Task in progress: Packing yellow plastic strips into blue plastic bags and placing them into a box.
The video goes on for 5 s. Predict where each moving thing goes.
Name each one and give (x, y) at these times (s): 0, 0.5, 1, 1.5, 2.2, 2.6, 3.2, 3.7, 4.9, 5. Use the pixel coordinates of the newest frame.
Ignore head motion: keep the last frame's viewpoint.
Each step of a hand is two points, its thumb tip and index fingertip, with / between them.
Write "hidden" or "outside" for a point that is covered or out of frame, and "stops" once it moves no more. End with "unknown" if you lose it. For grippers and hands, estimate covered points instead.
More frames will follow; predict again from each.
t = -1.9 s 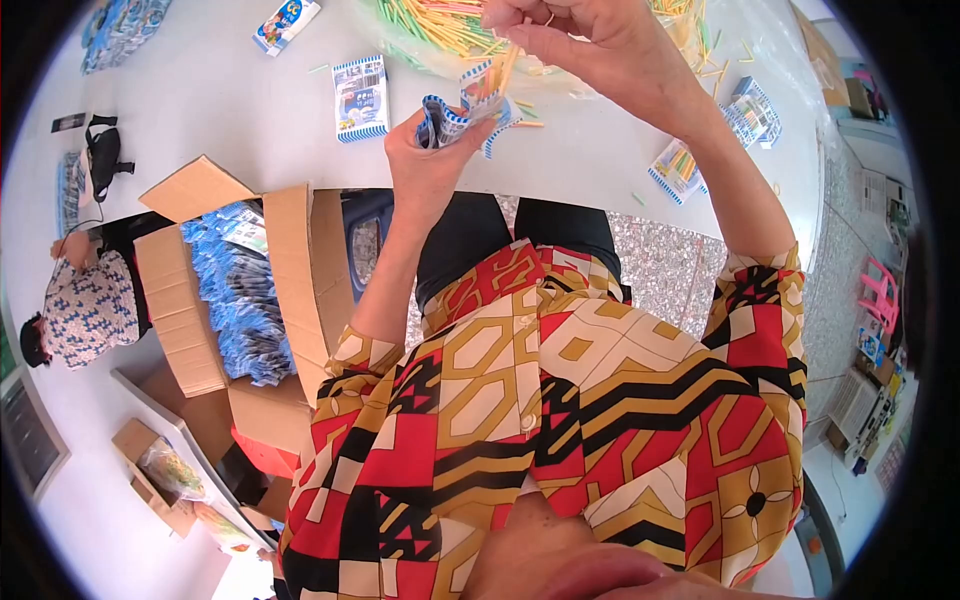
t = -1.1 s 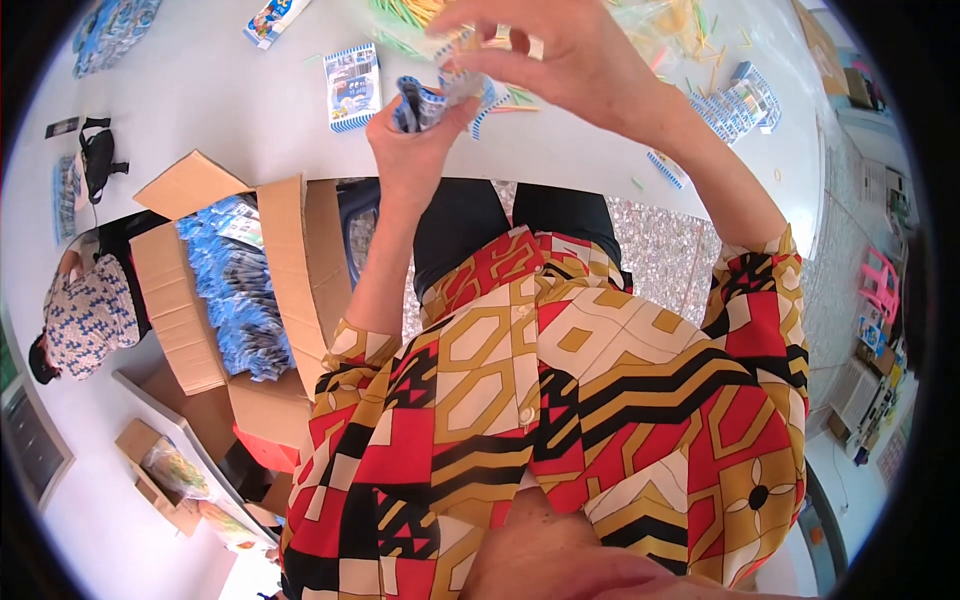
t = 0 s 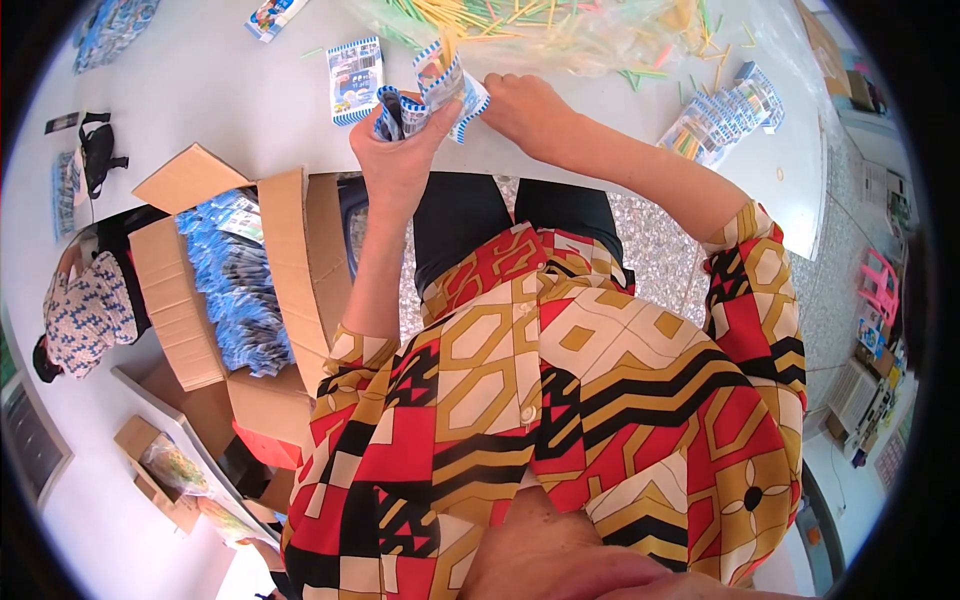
stack of empty blue plastic bags: (399, 114) (409, 111) (431, 109) (451, 108) (464, 116) (444, 106) (469, 107) (532, 110) (649, 117) (646, 117)
blue striped plastic bag: (451, 87) (460, 87) (479, 86) (495, 92) (522, 102) (565, 115) (676, 144) (674, 146) (663, 155) (663, 155)
batch of filled blue plastic bags: (718, 118) (718, 118) (718, 118) (718, 118) (718, 118) (718, 118) (718, 118) (718, 118) (696, 110) (700, 113)
bunch of yellow plastic strips: (444, 54) (455, 53) (484, 59) (501, 67) (526, 78) (564, 114) (668, 145) (669, 143) hidden hidden
few loose yellow plastic strips: (537, 100) (538, 87) (627, 27) hidden hidden hidden hidden hidden hidden hidden
left hand: (452, 106)/(437, 107) (461, 102)/(445, 106) (477, 109)/(459, 111) (494, 114)/(477, 111) (519, 130)/(502, 124) (502, 122)/(483, 117) (521, 129)/(501, 121) (572, 143)/(555, 135) (648, 145)/(640, 109) (647, 147)/(639, 110)
right hand: (504, 115)/(487, 101) (547, 90)/(538, 79) (601, 42)/(594, 30) (522, 83)/(503, 72) (558, 87)/(539, 69) (593, 124)/(587, 107) (704, 138)/(706, 122) (663, 165)/(676, 147) (718, 96)/(714, 93) (724, 101)/(715, 94)

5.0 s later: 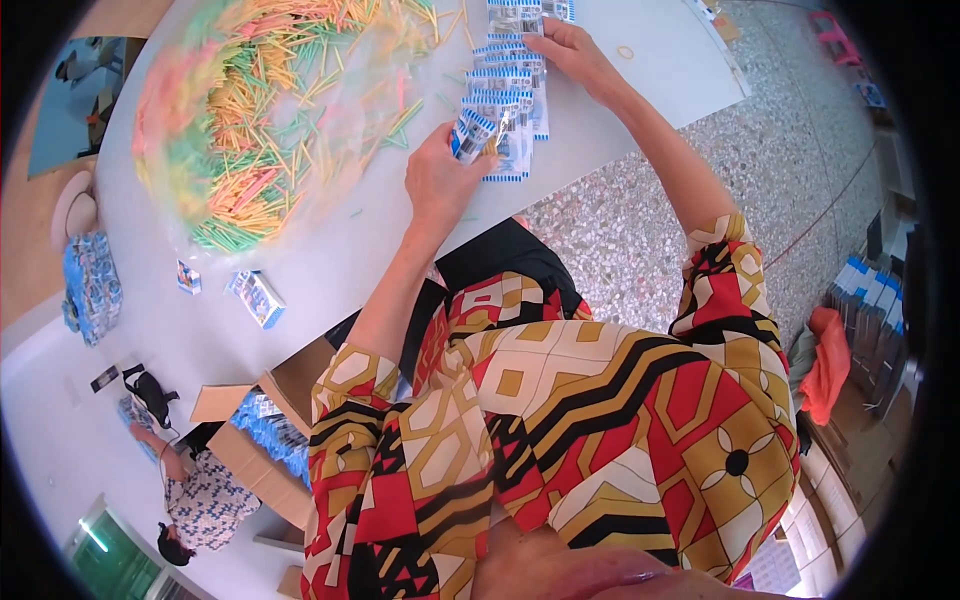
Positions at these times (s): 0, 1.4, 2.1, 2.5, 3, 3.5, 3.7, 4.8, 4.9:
stack of empty blue plastic bags: (471, 136) (398, 182) (358, 200) (241, 358) (262, 442) (277, 416) (278, 406) (273, 369) (278, 357)
batch of filled blue plastic bags: (507, 84) (426, 157) (427, 131) (230, 345) (259, 429) (268, 394) (265, 398) hidden hidden
left hand: (492, 162)/(463, 136) (422, 189)/(396, 169) (387, 219)/(363, 201) (261, 359)/(241, 344) (273, 429)/(268, 430) (286, 408)/(283, 416) (289, 401)/(279, 410) (265, 358)/(273, 334) (268, 347)/(280, 319)
right hand: (524, 45)/(519, 43) (439, 193)/(416, 131) (426, 167)/(410, 127) (272, 350)/(243, 334) (268, 420)/(248, 413) (286, 402)/(263, 389) (280, 394)/(258, 393) (252, 356)/(257, 348) (256, 342)/(261, 335)

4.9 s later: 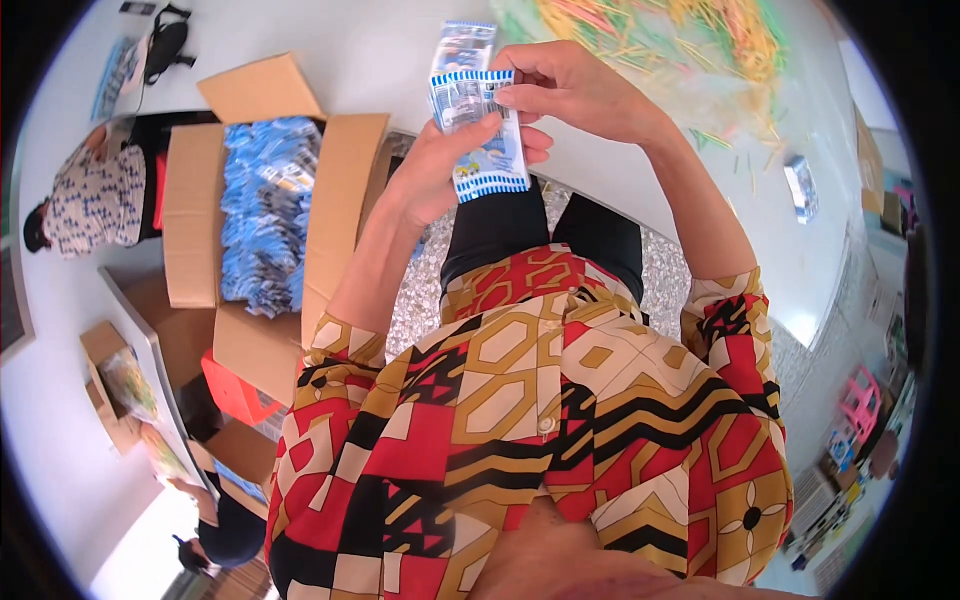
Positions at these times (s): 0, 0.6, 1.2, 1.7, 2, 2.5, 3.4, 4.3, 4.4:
stack of empty blue plastic bags: (480, 132) (534, 136) (518, 119) (496, 120) (494, 117) (500, 111) (513, 126) (479, 124) (475, 123)
blue striped plastic bag: hidden hidden hidden (541, 129) (541, 127) (537, 145) (553, 150) (525, 128) (521, 127)
left hand: (494, 114)/(519, 110) (553, 128)/(568, 122) (544, 122)/(544, 99) (541, 135)/(540, 106) (540, 135)/(531, 106) (537, 134)/(532, 108) (546, 148)/(546, 130) (521, 139)/(508, 118) (519, 137)/(504, 115)
right hand: (497, 97)/(492, 97) (559, 104)/(561, 104) (553, 108)/(567, 99) (562, 112)/(563, 96) (568, 125)/(564, 84) (564, 143)/(555, 121) (561, 146)/(559, 136) (562, 36)/(566, 25) (543, 29)/(548, 19)

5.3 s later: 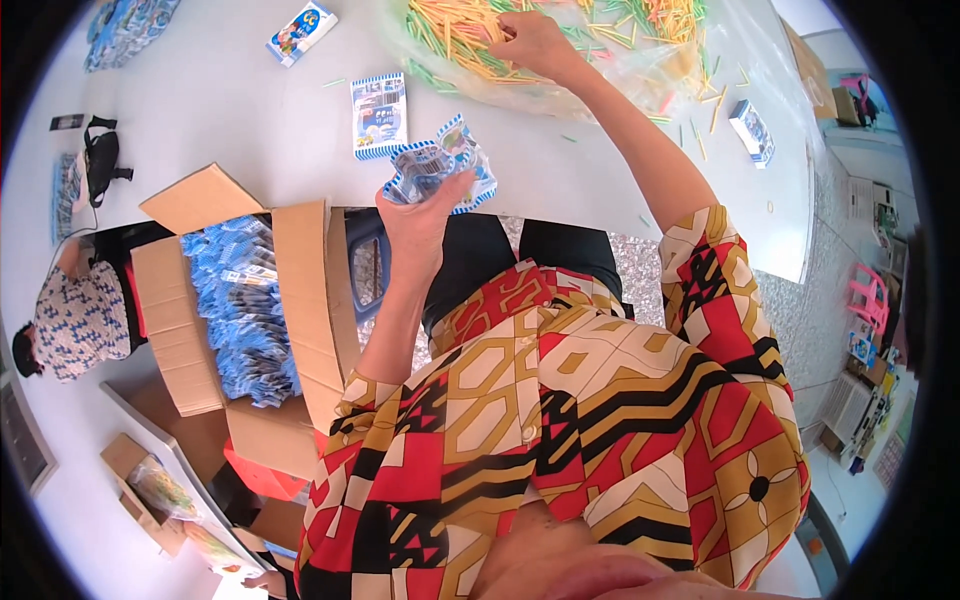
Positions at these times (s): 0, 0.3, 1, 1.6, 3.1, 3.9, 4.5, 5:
stack of empty blue plastic bags: (418, 171) (419, 172) (449, 146) (475, 120) (483, 108) (465, 120) (430, 129) (437, 147)
blue striped plastic bag: (468, 162) (473, 164) (504, 144) (537, 130) (539, 117) (522, 122) (503, 114) (508, 134)
bunch of yellow plastic strips: (492, 33) (507, 49) (576, 58) (601, 70) (541, 82) (518, 97) (499, 94) (517, 102)
left hand: (466, 174)/(447, 152) (466, 175)/(447, 152) (486, 153)/(478, 140) (516, 132)/(508, 117) (524, 119)/(517, 103) (509, 132)/(497, 111) (481, 131)/(463, 107) (482, 147)/(464, 126)
right hand: (482, 40)/(501, 36) (488, 56)/(503, 60) (546, 54)/(558, 62) (567, 80)/(571, 83) (562, 31)/(531, 32) (528, 92)/(510, 84) (539, 89)/(529, 77) (591, 171)/(585, 161)

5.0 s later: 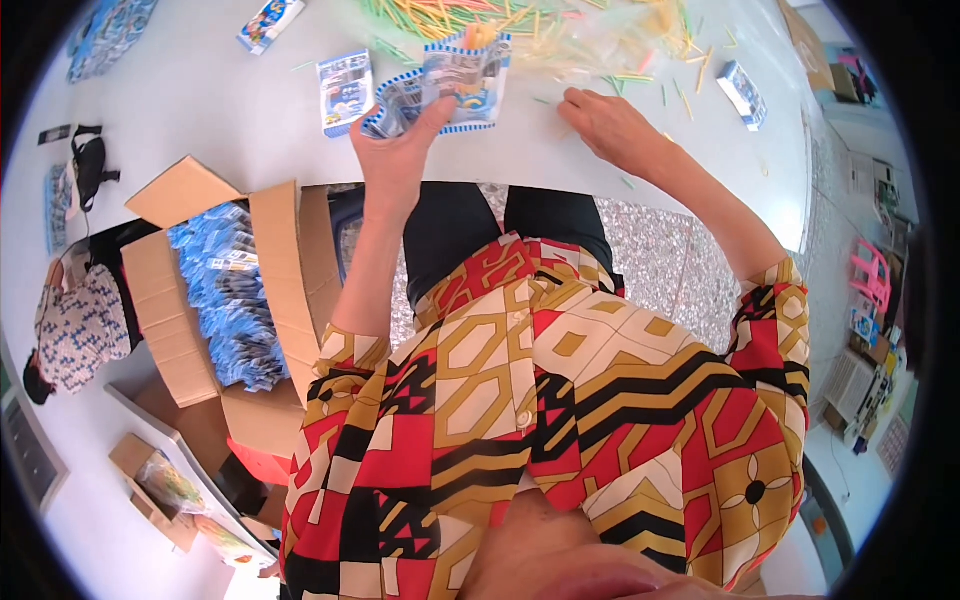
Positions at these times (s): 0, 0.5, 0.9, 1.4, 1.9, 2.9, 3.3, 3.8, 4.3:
stack of empty blue plastic bags: (399, 105) (407, 108) (400, 107) (391, 106) (360, 133) (442, 107) (427, 116) (391, 130) (385, 122)
blue striped plastic bag: (466, 82) (476, 84) (467, 82) (455, 78) (465, 14) (749, 101) (762, 107) stops
bunch of yellow plastic strips: (475, 45) (472, 47) (452, 52) (425, 59) (442, 20) (749, 106) stops
single yellow plastic strip: (570, 132) outside (430, 3) hidden hidden hidden hidden hidden hidden
left hand: (449, 101)/(430, 80) (454, 103)/(451, 83) unknown
right hand: (582, 123)/(574, 113) outside (481, 5)/outside (494, 44)/(479, 27) outside (766, 104)/(765, 104) (597, 53)/(589, 29) (442, 103)/(446, 93) (451, 100)/(463, 93)

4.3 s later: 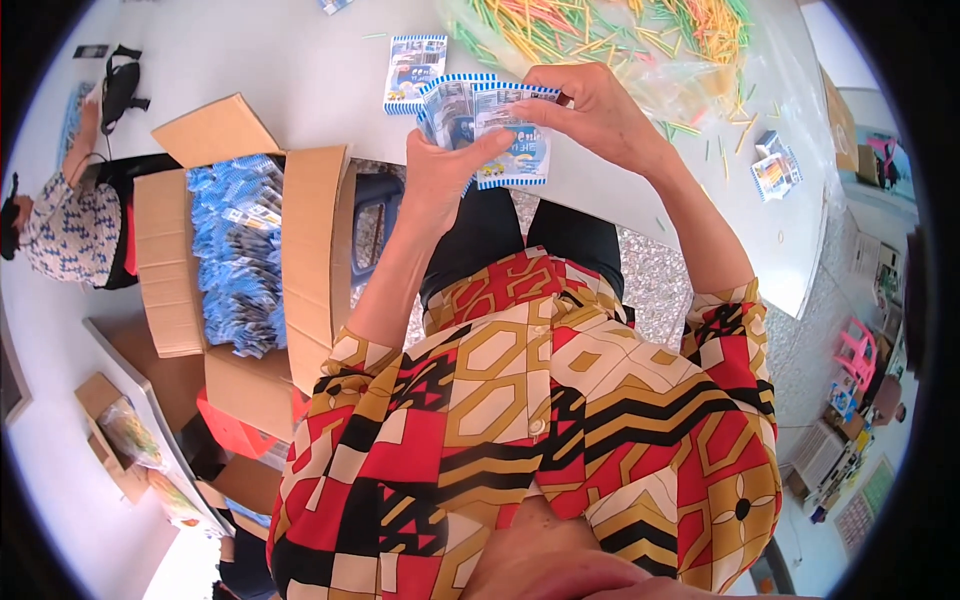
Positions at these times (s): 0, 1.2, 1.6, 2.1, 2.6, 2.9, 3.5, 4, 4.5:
stack of empty blue plastic bags: (450, 115) (445, 127) (442, 123) (444, 122) (448, 119) (455, 122) (469, 130) (461, 120) (449, 117)
blue striped plastic bag: (513, 135) (477, 133) (470, 130) (464, 126) (471, 125) (474, 125) (496, 135) (488, 126) (474, 123)
left hand: (507, 136)/(492, 106) (495, 143)/(471, 116) (482, 134)/(469, 110) (485, 136)/(473, 123) (493, 133)/(483, 120) (500, 134)/(491, 122) (515, 147)/(505, 128) (509, 139)/(497, 117) (495, 131)/(484, 109)
right hand: (518, 111)/(527, 108) (500, 124)/(495, 105) (481, 105)/(476, 91) (477, 126)/(482, 116) (478, 132)/(479, 118) (478, 130)/(482, 119) (504, 153)/(510, 138) (497, 143)/(502, 126) (473, 135)/(477, 122)

